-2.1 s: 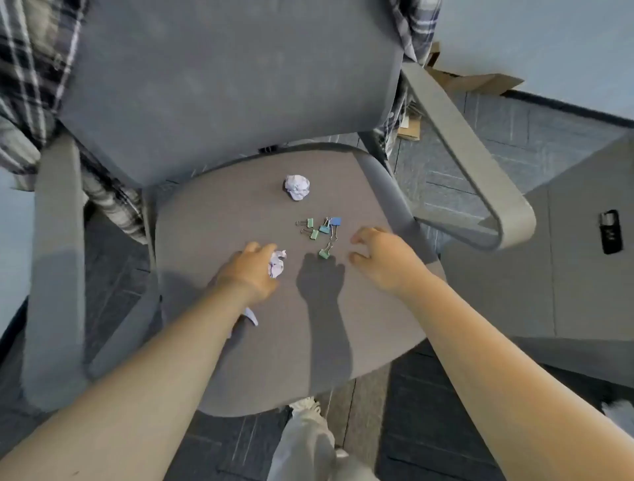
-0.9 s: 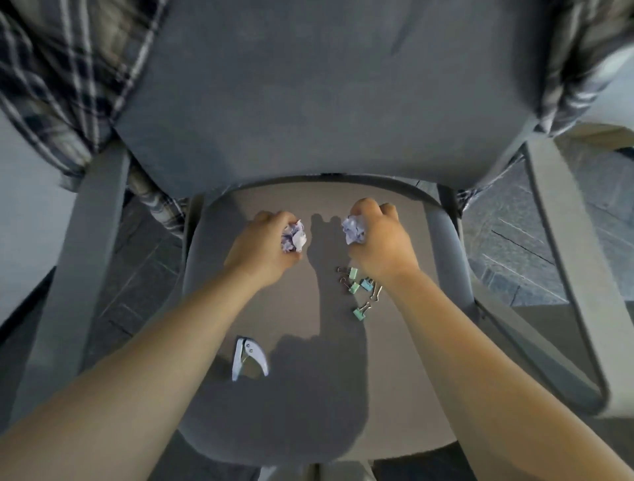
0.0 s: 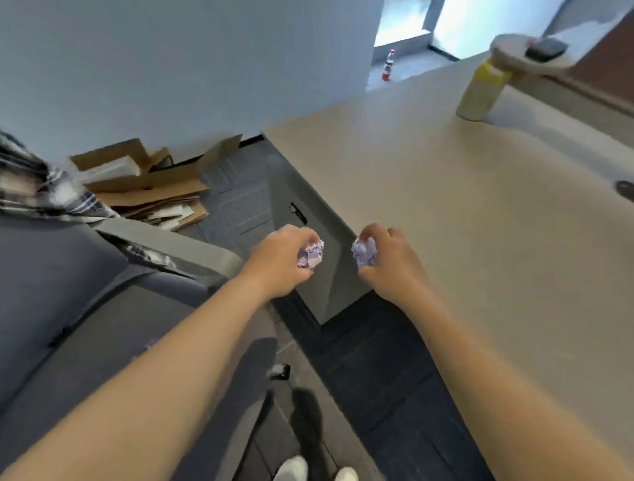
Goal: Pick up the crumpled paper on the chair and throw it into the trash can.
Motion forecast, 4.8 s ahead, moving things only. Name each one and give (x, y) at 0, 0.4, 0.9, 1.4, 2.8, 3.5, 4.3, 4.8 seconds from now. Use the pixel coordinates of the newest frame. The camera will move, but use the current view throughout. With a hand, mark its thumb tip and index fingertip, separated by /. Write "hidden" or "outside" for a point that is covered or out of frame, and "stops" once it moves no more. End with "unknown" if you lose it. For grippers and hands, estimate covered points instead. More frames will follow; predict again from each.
crumpled paper ball: (310, 255) (504, 357) outside outside hidden hidden hidden hidden
crumpled paper ball: (364, 252) (606, 438) outside outside hidden hidden hidden hidden
left hand: (311, 263)/(317, 236) (507, 377)/(530, 348) outside outside outside outside unknown
right hand: (360, 260)/(359, 235) (588, 446)/(604, 415) outside outside unknown

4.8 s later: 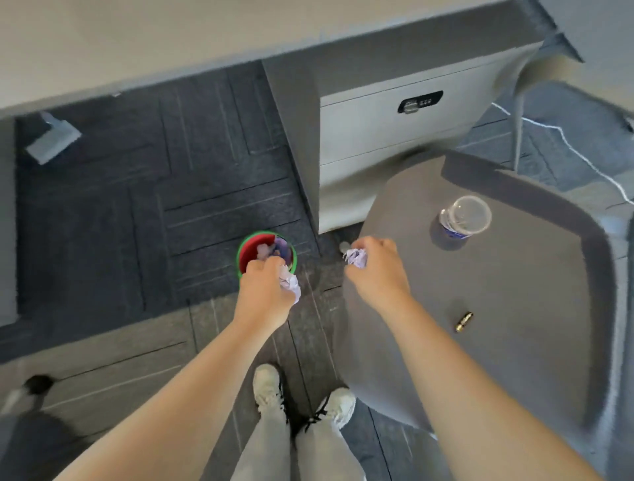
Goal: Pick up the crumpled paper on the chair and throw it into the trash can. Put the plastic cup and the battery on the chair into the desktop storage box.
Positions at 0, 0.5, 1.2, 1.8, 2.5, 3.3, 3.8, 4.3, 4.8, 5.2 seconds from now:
crumpled paper ball: (289, 285) (239, 250) hidden hidden hidden hidden hidden hidden hidden hidden
crumpled paper ball: (356, 258) (293, 265) hidden hidden hidden hidden hidden hidden hidden hidden
clear plastic cup: (466, 217) (466, 217) (466, 217) (466, 217) (468, 218) (250, 46) outside outside outside outside
black and gold battery: (464, 321) (464, 321) (464, 321) (466, 313) (502, 262) (408, 31) outside outside hidden hidden
left hand: (283, 289)/(286, 282) (243, 259)/(224, 231) (319, 251)/(319, 239) (436, 275)/(428, 254) (473, 238)/(471, 192) (275, 79)/outside outside outside outside outside
right hand: (354, 263)/(350, 246) (287, 270)/(290, 260) (392, 269)/(398, 260) (474, 321)/(470, 322) (505, 261)/(506, 262) (398, 14)/(400, 23) outside outside outside outside

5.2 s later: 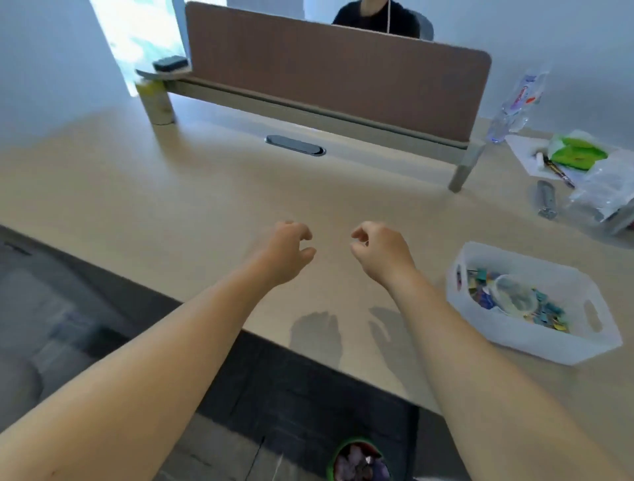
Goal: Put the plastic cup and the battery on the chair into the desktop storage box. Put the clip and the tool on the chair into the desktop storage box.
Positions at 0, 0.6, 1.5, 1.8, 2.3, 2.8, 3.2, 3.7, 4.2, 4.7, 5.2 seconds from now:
white staple remover: hidden hidden outside outside outside outside outside outside outside (256, 381) (488, 305)
bunch of binder clips: hidden outside outside outside outside outside outside outside (20, 282) (396, 426) outside
left hand: (316, 242)/(309, 230) outside outside outside outside outside outside outside outside (257, 424)/(274, 347) (497, 334)/(502, 284)
right hand: (355, 239)/(352, 234) outside outside outside outside outside outside outside (8, 283)/(30, 274) (397, 429)/(396, 422) outside

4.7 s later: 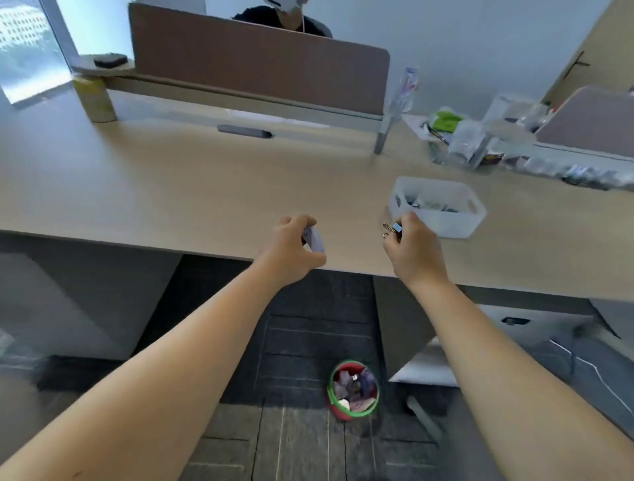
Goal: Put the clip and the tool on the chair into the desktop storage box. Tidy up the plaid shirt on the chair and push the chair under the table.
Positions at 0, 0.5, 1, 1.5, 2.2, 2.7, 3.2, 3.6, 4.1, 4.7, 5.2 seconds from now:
white staple remover: (312, 239) (416, 191) (412, 198) (408, 204) hidden hidden hidden hidden hidden hidden hidden
bunch of binder clips: (394, 229) (490, 210) (471, 191) (443, 197) hidden hidden hidden hidden hidden hidden hidden
left hand: (324, 252)/(317, 219) (424, 202)/(420, 178) (415, 186)/(413, 182) (429, 180)/(425, 174) (348, 166)/(338, 161) (8, 288)/outside unknown
right hand: (395, 229)/(393, 230) (490, 210)/(491, 211) (472, 189)/(473, 192) (443, 197)/(447, 192) (376, 163)/(369, 168) (102, 238)/(97, 239) outside unknown

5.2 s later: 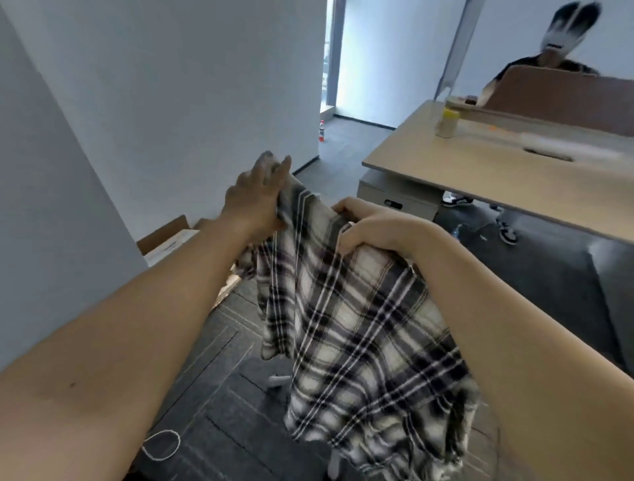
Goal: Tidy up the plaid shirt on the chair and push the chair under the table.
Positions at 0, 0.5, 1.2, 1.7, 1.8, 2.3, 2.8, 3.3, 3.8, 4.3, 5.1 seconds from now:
gray padded office chair: (357, 342) (373, 351) (389, 355) (455, 377) (470, 386) (524, 384) (558, 345) (562, 307) (555, 279) (548, 265) outside
plaid shirt: (357, 327) (387, 348) (405, 349) (475, 364) (493, 373) (563, 369) (613, 328) (607, 283) (598, 255) (588, 241) outside
left hand: (290, 223)/(288, 157) (382, 284)/(352, 234) (413, 290)/(386, 235) (512, 299)/(492, 243) (539, 308)/(519, 248) outside/(619, 244) outside outside outside outside/(627, 155) outside
right hand: (333, 254)/(322, 224) (410, 283)/(454, 260) (443, 291)/(490, 278) (539, 304)/(609, 310) (572, 314)/outside outside outside outside outside outside outside

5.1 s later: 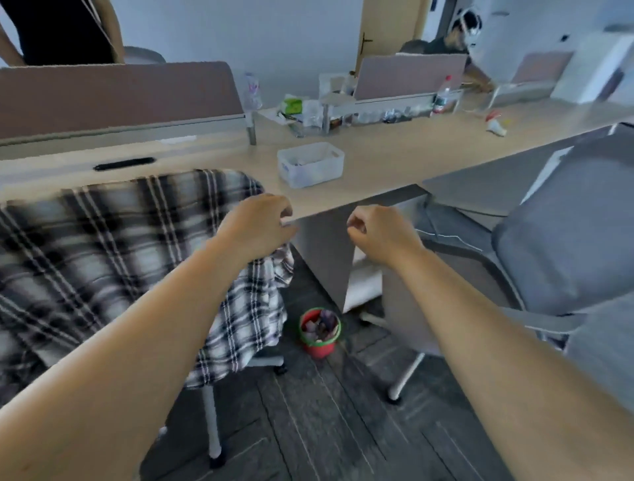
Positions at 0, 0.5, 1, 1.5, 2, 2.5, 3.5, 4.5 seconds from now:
gray mesh-back office chair: (535, 278) (535, 278) (535, 278) (535, 278) (531, 272) (517, 263) (565, 260) (589, 231)
left hand: (295, 220)/(287, 213) (599, 300)/(580, 287) outside outside outside outside outside outside
right hand: (351, 222)/(349, 223) outside outside outside outside (633, 156)/(624, 150) outside outside

